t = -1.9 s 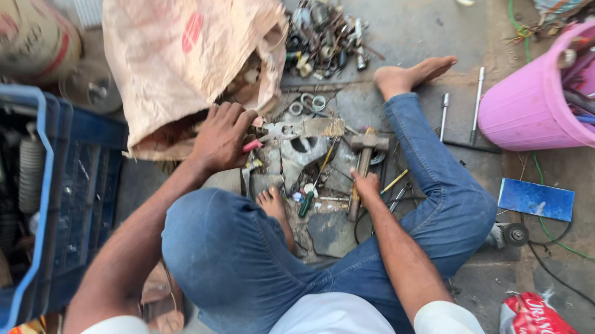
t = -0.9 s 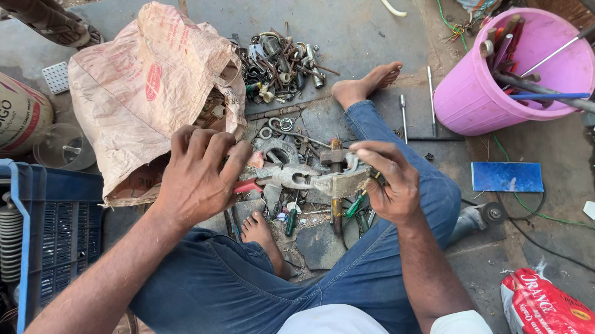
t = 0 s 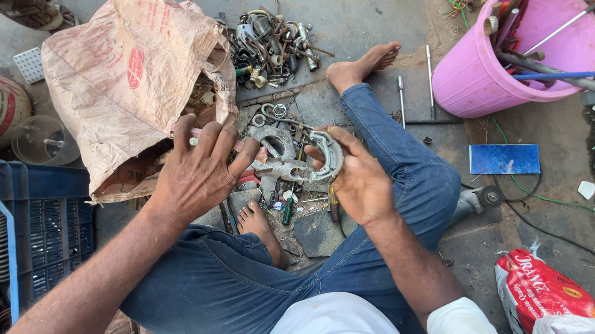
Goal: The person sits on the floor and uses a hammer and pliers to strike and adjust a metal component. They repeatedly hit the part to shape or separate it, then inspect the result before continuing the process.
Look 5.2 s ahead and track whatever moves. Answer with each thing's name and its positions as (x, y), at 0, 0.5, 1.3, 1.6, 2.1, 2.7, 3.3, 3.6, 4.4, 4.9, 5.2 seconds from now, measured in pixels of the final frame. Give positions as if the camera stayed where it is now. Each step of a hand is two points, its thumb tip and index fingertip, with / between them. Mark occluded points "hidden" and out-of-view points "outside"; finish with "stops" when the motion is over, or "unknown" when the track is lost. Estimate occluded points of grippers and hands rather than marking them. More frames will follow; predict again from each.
wooden-handled hammer: (333, 190) (333, 190) (333, 190) (333, 190) (333, 190) (333, 190) (344, 166) (343, 165) (292, 163) (313, 121) (272, 161)
red-handled pliers: (258, 170) (244, 154) (263, 167) (265, 167) (271, 177) (239, 182) (266, 197) (264, 198) hidden hidden hidden
curved metal brake shoe: (329, 156) (338, 153) (318, 159) (316, 155) (309, 153) (249, 154) (267, 175) (268, 174) hidden hidden hidden
left hand: (234, 160)/(251, 136) (225, 181)/(243, 140) (253, 200)/(264, 156) (253, 203)/(267, 160) (254, 209)/(268, 168) (245, 205)/(237, 194) (262, 200)/(262, 199) (273, 206)/(265, 208) unknown
right hand: (344, 166)/(331, 130) (341, 171)/(338, 125) (320, 170)/(316, 135) (318, 166)/(314, 132) (311, 165)/(305, 130) (325, 149)/(325, 133) (342, 185)/(357, 180) (341, 177)/(347, 177) (308, 185)/(304, 174) (354, 147)/(342, 152) (309, 168)/(318, 174)

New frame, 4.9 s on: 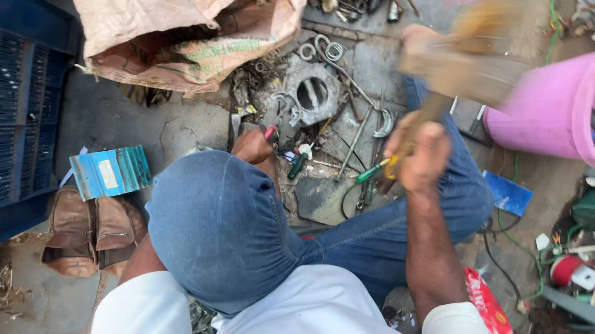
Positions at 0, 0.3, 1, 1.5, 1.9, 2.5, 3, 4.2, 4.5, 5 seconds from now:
wooden-handled hammer: (442, 93) (322, 102) (313, 110) (410, 74) (338, 114) (334, 131) (340, 132) (488, 105) (329, 131) (352, 133)
red-handled pliers: hidden hidden hidden hidden hidden (279, 135) (276, 130) (278, 125) (271, 133) (279, 97)
curved metal brake shoe: hidden hidden hidden hidden hidden (298, 114) (293, 107) (296, 103) (291, 107) (299, 65)
right hand: (429, 132)/(401, 129) (340, 122)/(342, 131) (328, 129)/(330, 127) (389, 116)/(365, 110) (341, 127)/(337, 143) (338, 141)/(342, 152) (343, 149)/(343, 145) (438, 142)/(408, 129) (333, 136)/(332, 141) (334, 141)/(338, 147)

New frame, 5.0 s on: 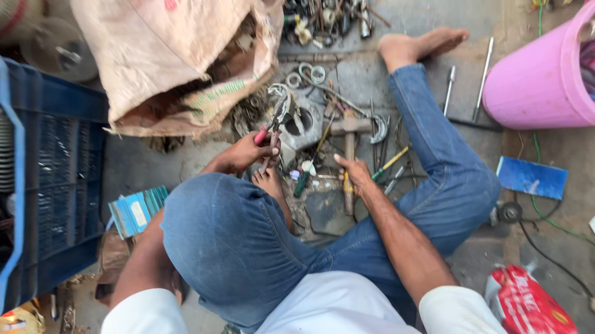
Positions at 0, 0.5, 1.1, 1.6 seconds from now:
red-handled pliers: (271, 130) (287, 56) (289, 35) (271, 50)
curved metal brake shoe: (282, 98) outside outside outside
left hand: (274, 149)/(273, 147) (294, 92)/(290, 90) (308, 66)/(300, 69) (291, 79)/(286, 81)
right hand: (335, 158)/(341, 163) (338, 156)/(352, 152) (280, 153)/(276, 130) (275, 141)/(274, 115)

